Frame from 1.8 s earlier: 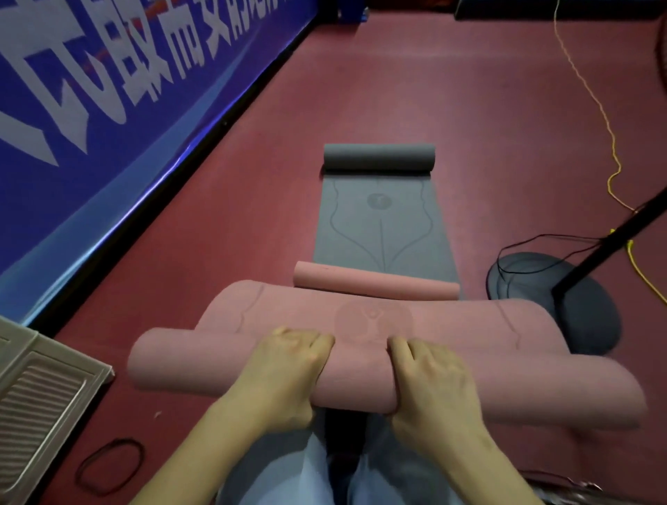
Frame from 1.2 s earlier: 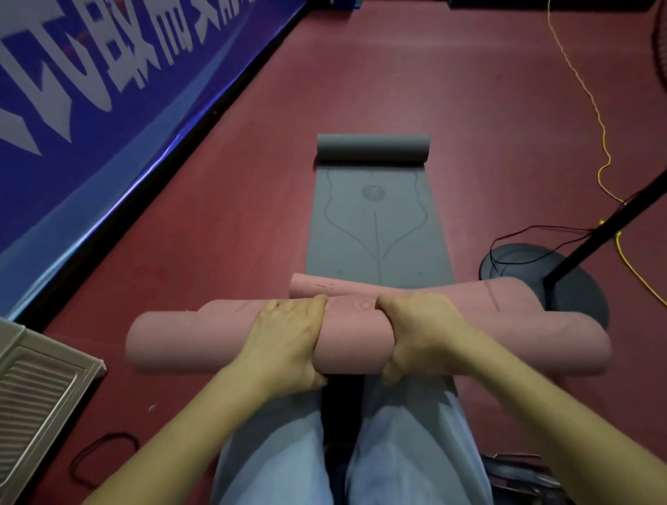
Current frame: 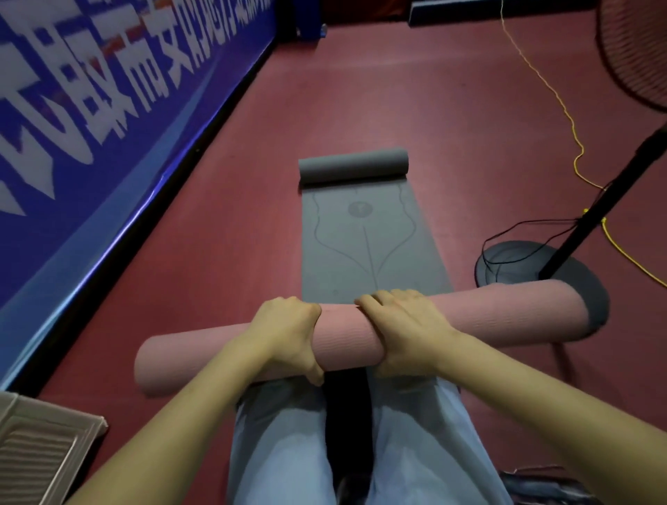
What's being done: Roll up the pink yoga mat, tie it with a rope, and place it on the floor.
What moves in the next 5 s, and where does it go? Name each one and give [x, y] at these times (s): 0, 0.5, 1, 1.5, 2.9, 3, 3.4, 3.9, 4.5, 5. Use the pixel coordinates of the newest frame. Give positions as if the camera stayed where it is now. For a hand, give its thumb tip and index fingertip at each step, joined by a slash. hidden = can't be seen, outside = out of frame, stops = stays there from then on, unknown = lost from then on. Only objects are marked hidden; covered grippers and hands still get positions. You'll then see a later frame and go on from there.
pink yoga mat: [360, 334] [361, 330] [363, 319] [368, 318] [364, 422] [365, 420] [362, 404] [353, 391] [353, 377] [365, 419]
left hand: [323, 379]/[316, 325] [324, 372]/[310, 322] [329, 368]/[322, 293] [317, 358]/[323, 305] [313, 486]/[319, 401] [317, 487]/[320, 399] [307, 438]/[322, 376] [337, 443]/[319, 363] [340, 427]/[322, 372] [342, 480]/[321, 416]
right hand: [378, 370]/[365, 314] [374, 364]/[367, 312] [375, 349]/[371, 304] [443, 347]/[418, 287] [457, 468]/[413, 396] [458, 469]/[414, 396] [395, 468]/[386, 360] [362, 390]/[387, 361] [358, 357]/[392, 353] [366, 384]/[404, 386]

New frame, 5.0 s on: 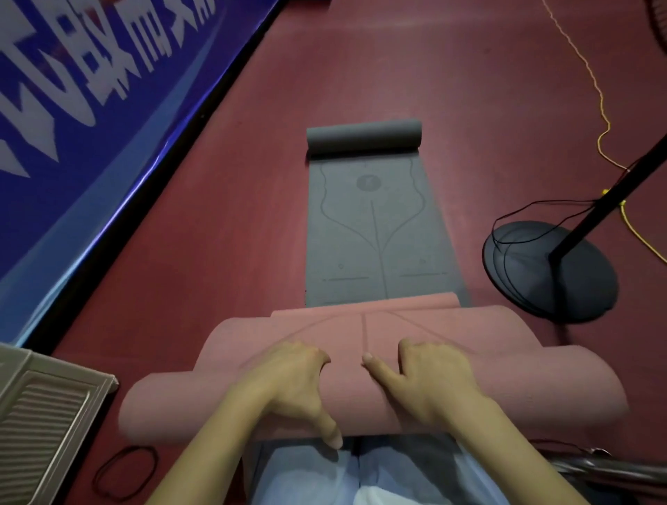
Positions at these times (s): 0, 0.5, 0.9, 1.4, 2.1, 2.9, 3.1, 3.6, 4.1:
pink yoga mat: [365, 387] [362, 364] [359, 357] [355, 348] [357, 376] [357, 355] [353, 354] [354, 345] [354, 371]
left hand: [340, 443]/[321, 383] [335, 386]/[337, 329] [346, 354]/[333, 326] [334, 396]/[328, 328] [334, 439]/[321, 373] [346, 387]/[341, 321] [336, 425]/[320, 350] [332, 392]/[327, 326] [325, 426]/[321, 360]
right hand: [368, 355]/[405, 359] [378, 316]/[399, 326] [372, 332]/[392, 328] [368, 314]/[392, 323] [370, 339]/[394, 346] [383, 316]/[398, 329] [382, 312]/[394, 324] [380, 312]/[394, 333] [380, 325]/[401, 336]

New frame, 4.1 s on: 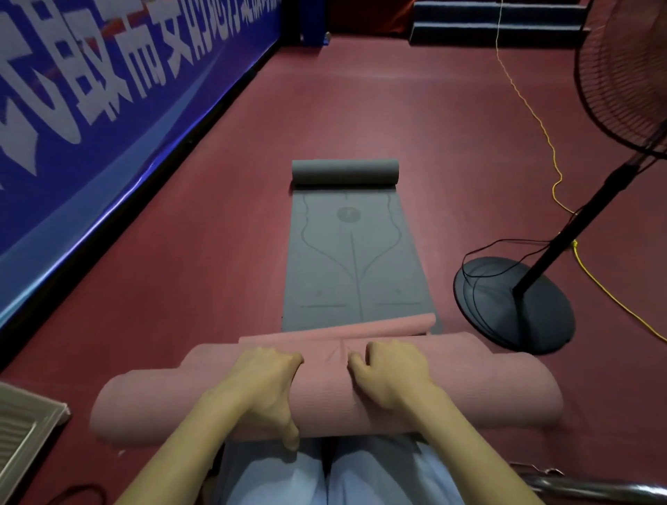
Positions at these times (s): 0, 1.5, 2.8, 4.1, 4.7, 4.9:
pink yoga mat: [326, 394] [335, 371] [348, 382] [343, 361] [356, 392] [355, 384]
left hand: [295, 449]/[294, 382] [316, 391]/[305, 347] [302, 421]/[306, 365] [307, 403]/[304, 342] [307, 434]/[304, 383] [312, 420]/[318, 359]
right hand: [353, 347]/[373, 359] [348, 336]/[364, 345] [356, 343]/[373, 358] [360, 323]/[373, 342] [352, 346]/[374, 349] [357, 327]/[376, 345]

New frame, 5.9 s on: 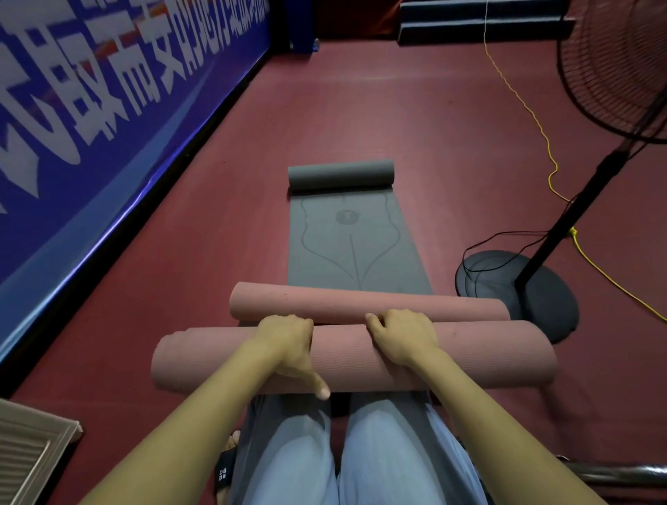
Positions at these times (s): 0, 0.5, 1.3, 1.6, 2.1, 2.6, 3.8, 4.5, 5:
pink yoga mat: [352, 355] [358, 369] [364, 381] [361, 374] [355, 365] [359, 394] [350, 373] [356, 408] [352, 388]
left hand: [327, 395]/[309, 337] [313, 413]/[305, 357] [326, 414]/[332, 333] [324, 390]/[320, 343] [328, 415]/[311, 344] [318, 442]/[307, 380] [329, 420]/[308, 354] [323, 450]/[320, 387] [324, 408]/[329, 349]
right hand: [370, 313]/[386, 331] [371, 323]/[389, 330] [371, 328]/[384, 326] [372, 324]/[395, 331] [370, 319]/[392, 330] [368, 337]/[388, 334] [366, 321]/[378, 331] [369, 347]/[391, 355] [368, 325]/[379, 325]

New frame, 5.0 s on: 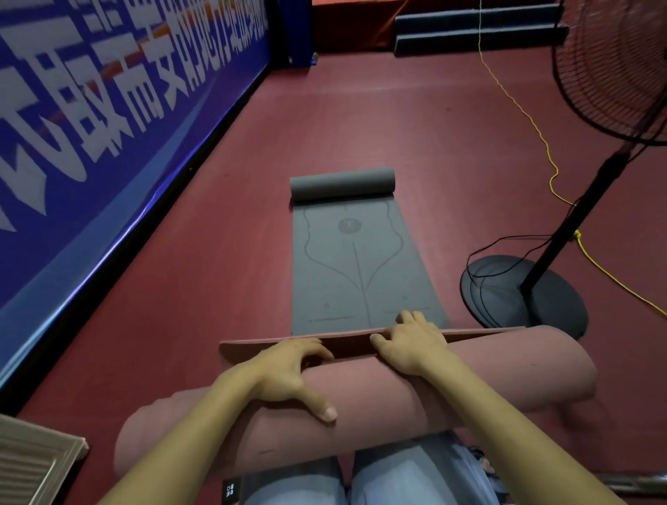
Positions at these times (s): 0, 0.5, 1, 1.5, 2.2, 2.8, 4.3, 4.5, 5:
pink yoga mat: [361, 400] [359, 391] [357, 390] [364, 412] [349, 353] [292, 268] [225, 360] [223, 362] [214, 365]
left hand: [333, 421]/[336, 360] [337, 392]/[328, 352] [333, 447]/[318, 363] [334, 459]/[330, 392] [307, 320]/[297, 321] [299, 332]/[271, 288] [250, 380]/[196, 323] [250, 373]/[190, 329] [242, 363]/[177, 318]
right hand: [374, 335]/[385, 334] [377, 335]/[384, 340] [375, 334]/[391, 348] [368, 346]/[394, 356] [358, 397]/[350, 314] [328, 318]/[337, 236] [182, 360]/[167, 296] [164, 351]/[161, 286] [154, 339]/[152, 280]

